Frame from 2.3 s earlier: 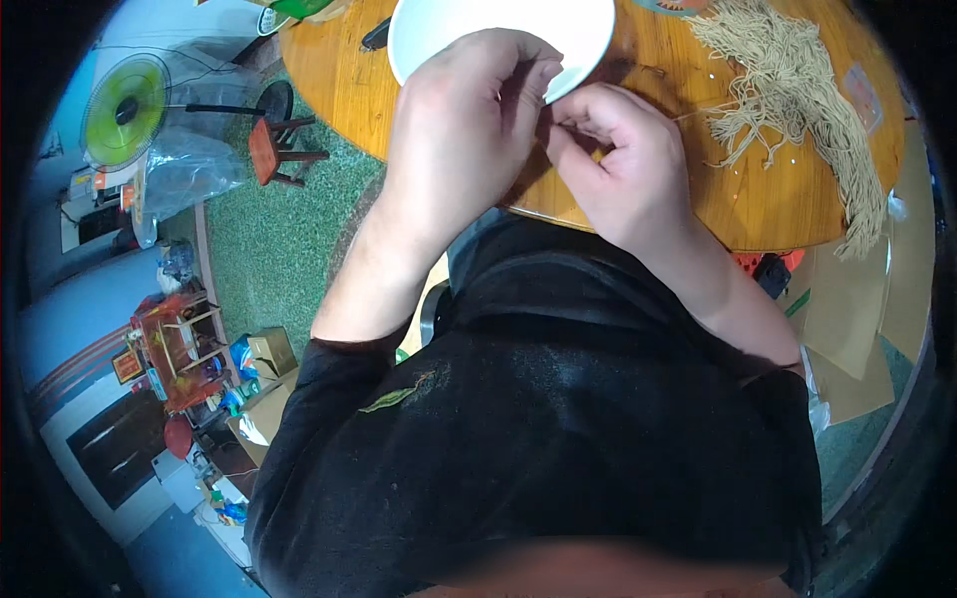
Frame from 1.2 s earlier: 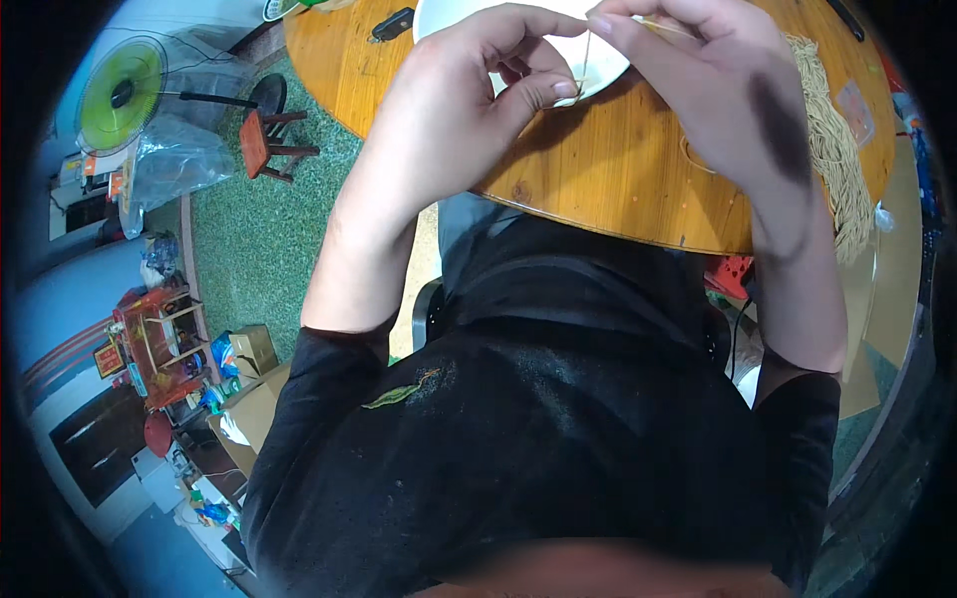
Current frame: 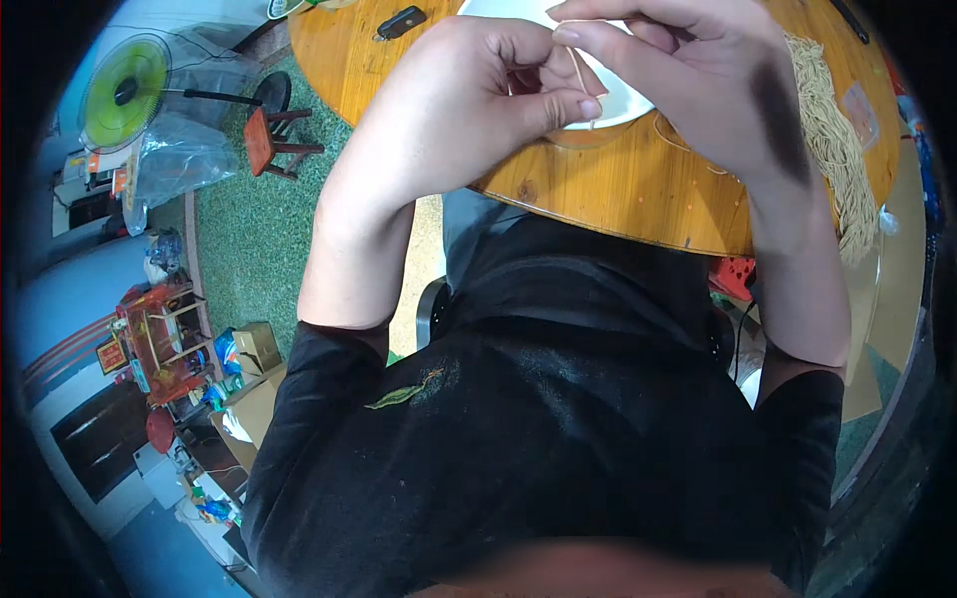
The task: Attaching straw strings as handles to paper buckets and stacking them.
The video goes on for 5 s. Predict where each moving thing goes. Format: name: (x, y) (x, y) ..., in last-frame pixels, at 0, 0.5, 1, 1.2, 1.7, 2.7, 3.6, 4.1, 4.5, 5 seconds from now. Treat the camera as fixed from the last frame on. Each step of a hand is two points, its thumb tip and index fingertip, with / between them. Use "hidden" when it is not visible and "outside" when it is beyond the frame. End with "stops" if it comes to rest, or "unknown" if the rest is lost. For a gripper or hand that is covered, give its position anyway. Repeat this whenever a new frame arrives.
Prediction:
orange paper bucket with white interior: (561, 33) (583, 41) (584, 45) (583, 44) (587, 43) (565, 62) (566, 55) (548, 57) (519, 70) (533, 60)
tan straw string: (579, 72) (600, 55) (605, 61) (610, 72) (605, 94) (607, 105) (572, 119) (565, 115) (564, 140) (566, 137)
left hand: (595, 117)/(587, 101) (586, 105)/(567, 102) (591, 111)/(568, 107) (587, 111)/(568, 105) (600, 106)/(572, 105) (583, 132)/(588, 115) (546, 110)/(547, 98) (543, 136)/(544, 132) (555, 185)/(556, 180) (547, 177)/(546, 134)
right hand: (627, 47)/(618, 9) (603, 137)/(616, 116) (595, 135)/(602, 118) (605, 125)/(621, 113) (588, 130)/(599, 124) (616, 122)/(599, 117) (600, 125)/(598, 118) (607, 102)/(628, 111) (601, 102)/(619, 101) (575, 102)/(589, 72)

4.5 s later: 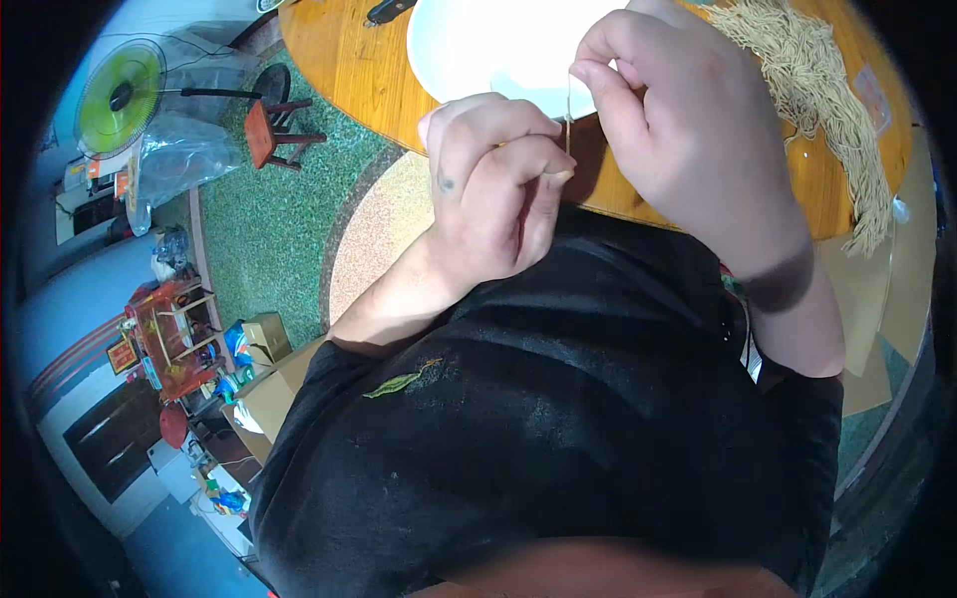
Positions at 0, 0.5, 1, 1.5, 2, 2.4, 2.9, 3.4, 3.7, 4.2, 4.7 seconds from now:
orange paper bucket with white interior: (516, 37) (527, 19) (559, 5) (578, 13) (577, 30) (575, 27) (563, 21) (570, 30) (569, 40) (567, 37) (554, 45)
tan straw string: (568, 112) (567, 106) (585, 115) (587, 111) (586, 101) (583, 89) (586, 77) (607, 78) (619, 92) (612, 88) (615, 84)
left hand: (559, 162)/(560, 156) (550, 153)/(548, 105) (589, 89)/(583, 50) (576, 86)/(584, 49) (569, 62)/(548, 23) (565, 67)/(531, 43) (554, 72)/(512, 36) (594, 93)/(570, 69) (605, 73)/(589, 47) (609, 123)/(608, 74) (620, 121)/(634, 48)
right hand: (609, 70)/(629, 70) (578, 66)/(592, 32) (634, 87)/(635, 73) (591, 136)/(585, 124) (604, 134)/(605, 136) (608, 114)/(599, 98) (614, 94)/(598, 84) (604, 108)/(596, 104) (619, 103)/(607, 105) (625, 104)/(607, 97) (622, 97)/(610, 99)

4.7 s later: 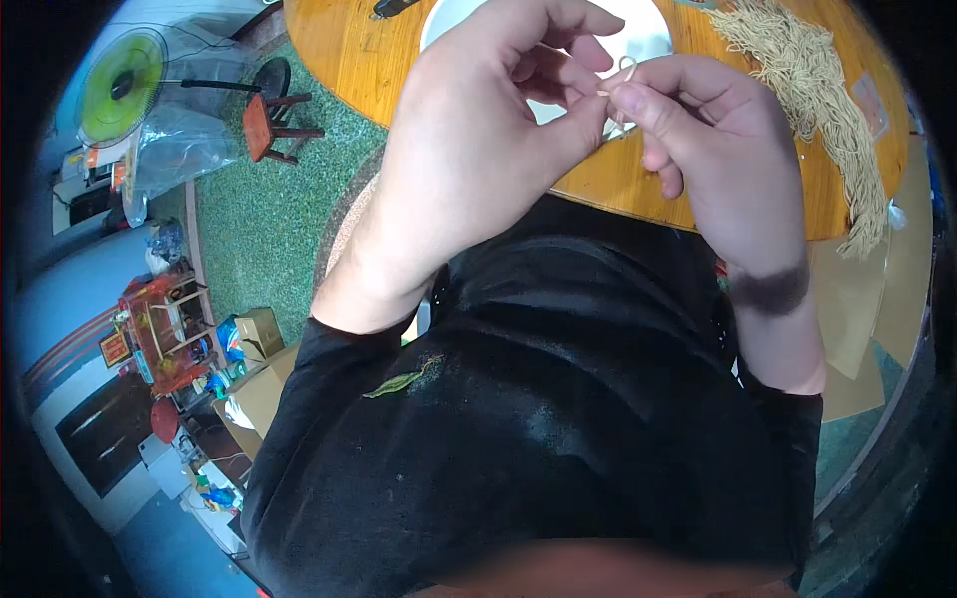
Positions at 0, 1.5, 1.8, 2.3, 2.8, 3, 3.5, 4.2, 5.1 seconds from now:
orange paper bucket with white interior: (565, 37) (554, 38) (535, 38) (541, 27) (545, 24) (558, 21) (591, 33) (592, 33) (554, 126)
tan straw string: (621, 78) (637, 121) (630, 106) (647, 108) (650, 117) (653, 135) (669, 154) (656, 161) (679, 119)
left hand: (625, 112)/(641, 43) (643, 126)/(640, 105) (643, 130)/(637, 112) (625, 111)/(623, 105) (608, 83)/(592, 86) (604, 93)/(591, 84) (636, 167)/(665, 132) (624, 151)/(638, 132) (483, 184)/(485, 134)
right hand: (627, 91)/(614, 94) (655, 123)/(648, 104) (648, 121)/(649, 101) (640, 117)/(651, 102) (666, 130)/(680, 124) (672, 153)/(679, 150) (667, 175)/(677, 159) (662, 226)/(670, 148) (839, 179)/(798, 181)

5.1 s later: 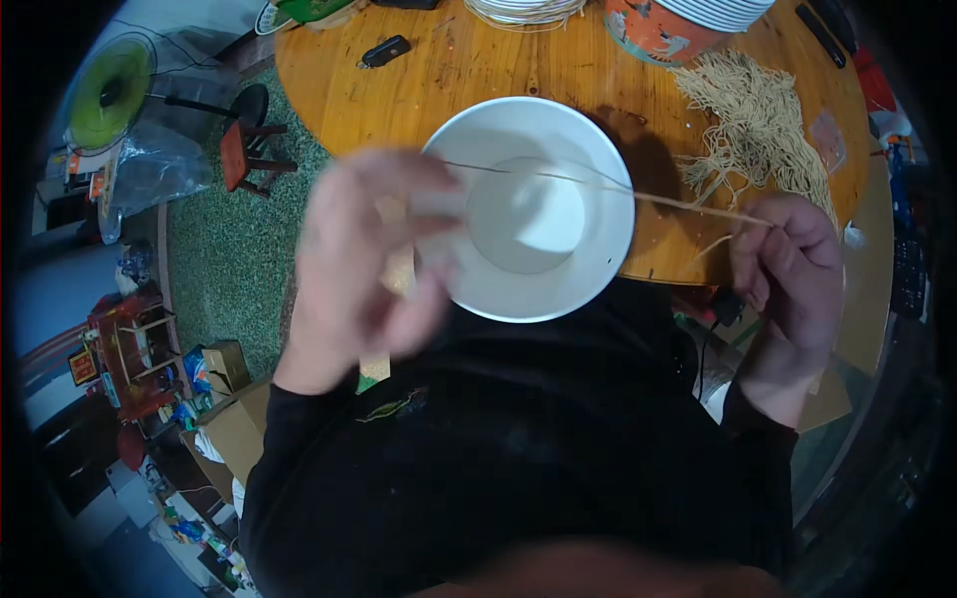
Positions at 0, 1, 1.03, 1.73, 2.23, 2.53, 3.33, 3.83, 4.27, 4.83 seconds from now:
orange paper bucket with white interior: (526, 209) (522, 123) (522, 123) (522, 123) (534, 110) (529, 107) (528, 108) (522, 101) (514, 93) (511, 108)
tan straw string: (636, 194) (657, 200) (649, 175) (631, 146) (631, 140) (629, 147) (626, 149) (632, 130) (619, 139) (615, 155)
left hand: (462, 257)/(466, 215) (596, 230)/(626, 213) (590, 231)/(623, 217) (555, 276)/(590, 254) (542, 161)/(575, 142) (544, 168)/(566, 152) (545, 174)/(563, 157) (563, 179)/(566, 165) (561, 169)/(562, 158) (572, 169)/(585, 171)
right hand: (778, 241)/(741, 243) (732, 148)/(673, 132) (723, 141)/(661, 121) (592, 266)/(605, 262) (590, 214)/(600, 209) (585, 211)/(594, 206) (578, 202)/(586, 199) (602, 196)/(614, 184) (654, 182)/(670, 185) (622, 158)/(650, 162)

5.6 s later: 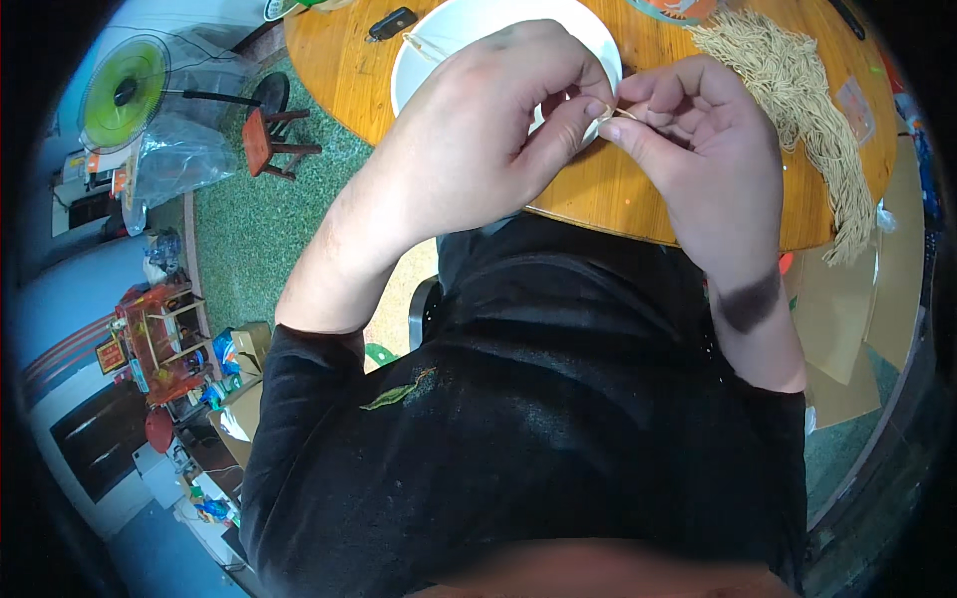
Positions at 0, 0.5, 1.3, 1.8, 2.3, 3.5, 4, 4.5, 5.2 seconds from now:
orange paper bucket with white interior: (501, 63) (505, 59) (511, 65) (506, 80) (510, 84) (523, 88) (512, 88) (499, 74) (501, 68)
tan straw string: (625, 114) (629, 107) (639, 102) (613, 106) (609, 124) (615, 115) (610, 128) (593, 123) (593, 116)
left hand: (598, 113)/(596, 102) (612, 116)/(612, 93) (603, 123)/(609, 110) (592, 115)/(582, 117) (585, 117)/(584, 125) (609, 106)/(641, 85) (603, 82)/(601, 41) (596, 77)/(590, 36) (595, 74)/(589, 32)
right hand: (618, 121)/(642, 106) (622, 118)/(660, 125) (640, 132)/(661, 120) (635, 112)/(649, 118) (616, 137)/(631, 125) (627, 136)/(634, 141) (615, 140)/(611, 141) (614, 162)/(610, 167) (627, 129)/(612, 125)

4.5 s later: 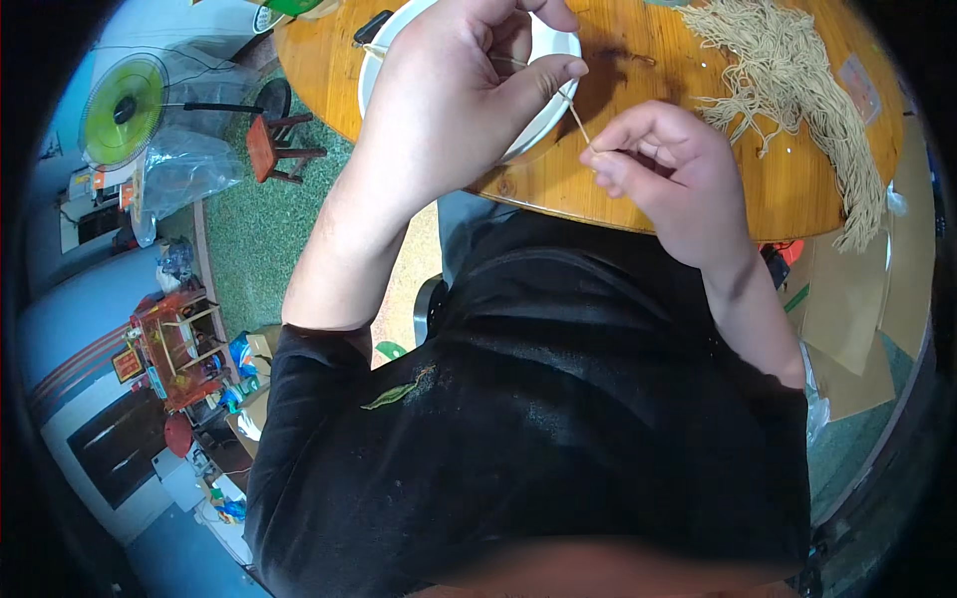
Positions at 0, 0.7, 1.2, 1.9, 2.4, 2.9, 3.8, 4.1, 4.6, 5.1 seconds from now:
orange paper bucket with white interior: (471, 72) (471, 66) (475, 77) (480, 98) (481, 88) (489, 90) (484, 73) (538, 133) (619, 4) hidden
tan straw string: (574, 114) (571, 107) (584, 130) (620, 112) (622, 126) (609, 153) (603, 184) (659, 174) (559, 29) hidden
left hand: (572, 65)/(560, 22) (569, 62)/(558, 18) (550, 50)/outside (626, 99)/(616, 67) (599, 167)/(611, 133) (592, 133)/(615, 93) (570, 137)/(564, 125) (590, 281)/(600, 177) (539, 151)/(496, 92) unknown
right hand: (602, 153)/(598, 159) (610, 118)/(593, 115) (595, 91)/(577, 82) (610, 145)/(594, 152) (630, 153)/(618, 140) (620, 164)/(619, 147) (639, 179)/(653, 177) (676, 162)/(700, 165) (685, 236)/(796, 1) unknown

